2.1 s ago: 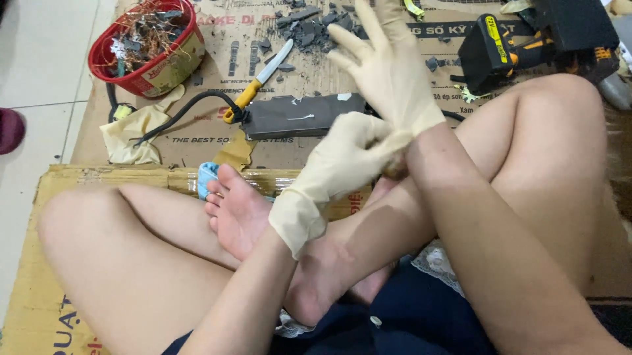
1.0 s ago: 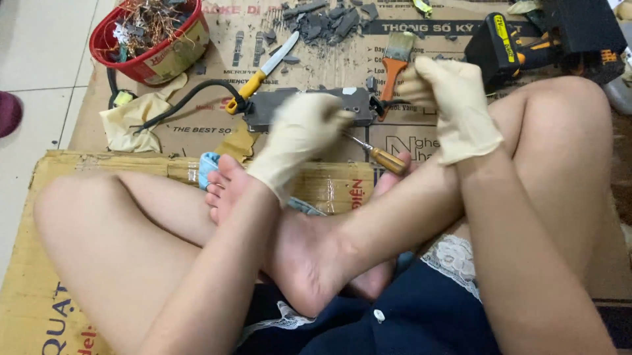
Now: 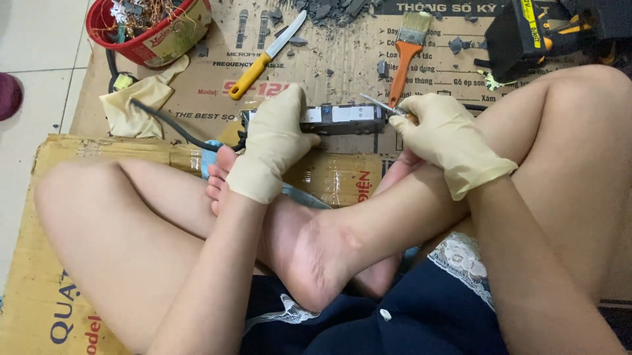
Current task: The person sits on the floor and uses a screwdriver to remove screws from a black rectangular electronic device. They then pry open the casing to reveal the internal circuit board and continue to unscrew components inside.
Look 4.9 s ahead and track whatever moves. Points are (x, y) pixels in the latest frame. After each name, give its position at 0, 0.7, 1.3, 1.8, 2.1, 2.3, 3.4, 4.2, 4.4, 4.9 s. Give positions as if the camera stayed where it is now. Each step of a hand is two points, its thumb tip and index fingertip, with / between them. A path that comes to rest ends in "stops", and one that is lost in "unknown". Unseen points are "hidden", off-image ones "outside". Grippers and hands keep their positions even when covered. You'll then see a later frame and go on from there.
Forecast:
dark gray electronic device with circuit board and cables: (314, 120) (302, 143) (300, 114) (301, 115) (300, 114) (300, 113) (316, 112) (309, 122) (314, 117) (329, 117)
flathead screwdriver with wooden handle: (401, 113) (387, 141) (410, 131) (407, 135) (405, 134) (406, 134) (389, 118) (420, 118) (416, 100) (396, 104)
left hand: (318, 137)/(298, 109) (315, 153)/(303, 132) (316, 140)/(291, 104) (314, 146)/(295, 105) (316, 148)/(296, 107) (315, 148)/(296, 108) (326, 146)/(307, 101) (324, 145)/(300, 105) (340, 132)/(307, 92) (380, 103)/(377, 107)
right hand: (397, 121)/(398, 115) (384, 151)/(385, 143) (400, 136)/(400, 132) (402, 139)/(399, 135) (398, 141)/(398, 138) (399, 138)/(398, 141) (384, 116)/(380, 125) (396, 103)/(384, 111) (416, 93)/(399, 106) (400, 99)/(382, 111)

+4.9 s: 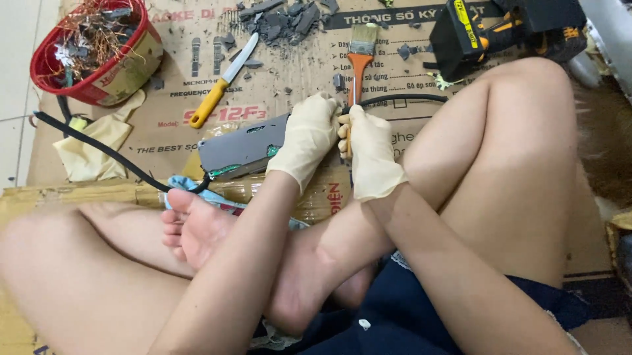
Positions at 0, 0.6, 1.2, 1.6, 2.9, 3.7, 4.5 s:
flathead screwdriver with wooden handle: (352, 113) (344, 113) (345, 112) (344, 112) (354, 110) (381, 97) (352, 104)
left hand: (338, 114)/(337, 117) (339, 103)/(342, 112) (325, 106)/(325, 103) (325, 111)/(323, 110) (296, 125)/(284, 123) stops
right hand: (355, 107)/(341, 121) (349, 106)/(337, 119) (350, 106)/(336, 117) (350, 105)/(336, 117) (336, 114)/(344, 123) (361, 111)/(362, 116) (338, 112)/(350, 119)

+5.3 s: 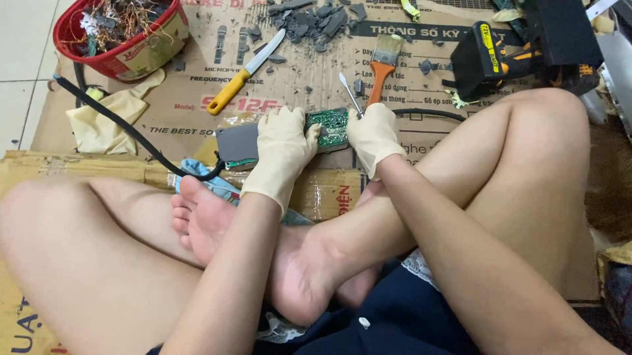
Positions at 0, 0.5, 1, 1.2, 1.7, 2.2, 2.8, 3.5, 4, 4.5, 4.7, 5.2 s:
dark gray electronic device with circuit board and cables: (287, 137) (289, 138) (289, 136) (280, 133) (277, 139) (276, 140) (272, 141) (275, 138) (278, 141) (274, 140) (275, 136) (285, 133)
flathead screwdriver with wooden handle: (360, 113) (355, 117) (396, 105) (390, 130) (367, 148) (352, 150) (346, 153) (375, 114) (364, 120) (362, 114) (376, 105) (368, 99)
left hand: (317, 127)/(301, 124) (317, 128)/(301, 124) (324, 130)/(304, 119) (334, 142)/(306, 118) (333, 154)/(303, 115) (332, 153)/(300, 114) (331, 154)/(299, 115) (331, 150)/(299, 113) (333, 153)/(302, 115) (326, 162)/(300, 116) (329, 157)/(300, 107) (343, 154)/(306, 98)
right hand: (351, 110)/(363, 120) (352, 115)/(358, 124) (368, 104)/(379, 126) (380, 129)/(372, 135) (366, 145)/(358, 142) (351, 151)/(342, 140) (360, 141)/(350, 149) (341, 118)/(361, 133) (346, 129)/(355, 132) (341, 122)/(357, 138) (354, 108)/(358, 116) (344, 100)/(370, 125)

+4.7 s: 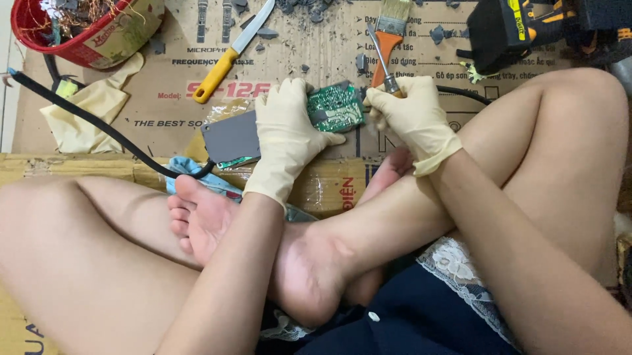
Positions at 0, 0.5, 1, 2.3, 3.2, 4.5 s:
dark gray electronic device with circuit board and cables: (283, 124) (293, 123) (292, 132) (308, 133) (313, 127) (316, 134)
flathead screwdriver with wooden handle: (392, 87) (385, 81) (395, 89) (401, 88) (409, 86) (430, 112)
left hand: (341, 145)/(309, 92) (357, 142)/(317, 83) (349, 147)/(320, 88) (361, 156)/(330, 95) (360, 149)/(334, 91) (360, 164)/(345, 111)
right hand: (368, 91)/(372, 100) (357, 83)/(386, 110) (375, 82)/(384, 116) (366, 82)/(386, 112) (380, 77)/(387, 112) (398, 115)/(425, 143)

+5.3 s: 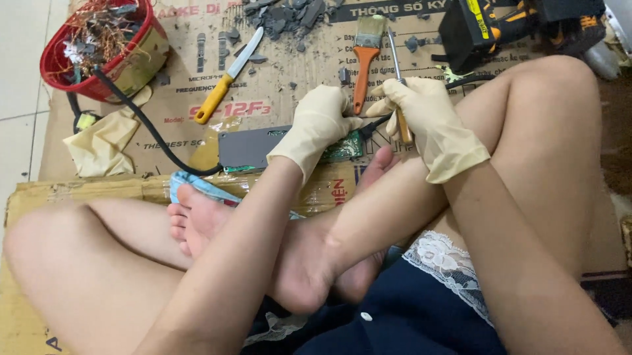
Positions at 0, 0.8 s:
left hand: (359, 123)/(351, 121) (311, 55)/(321, 51)

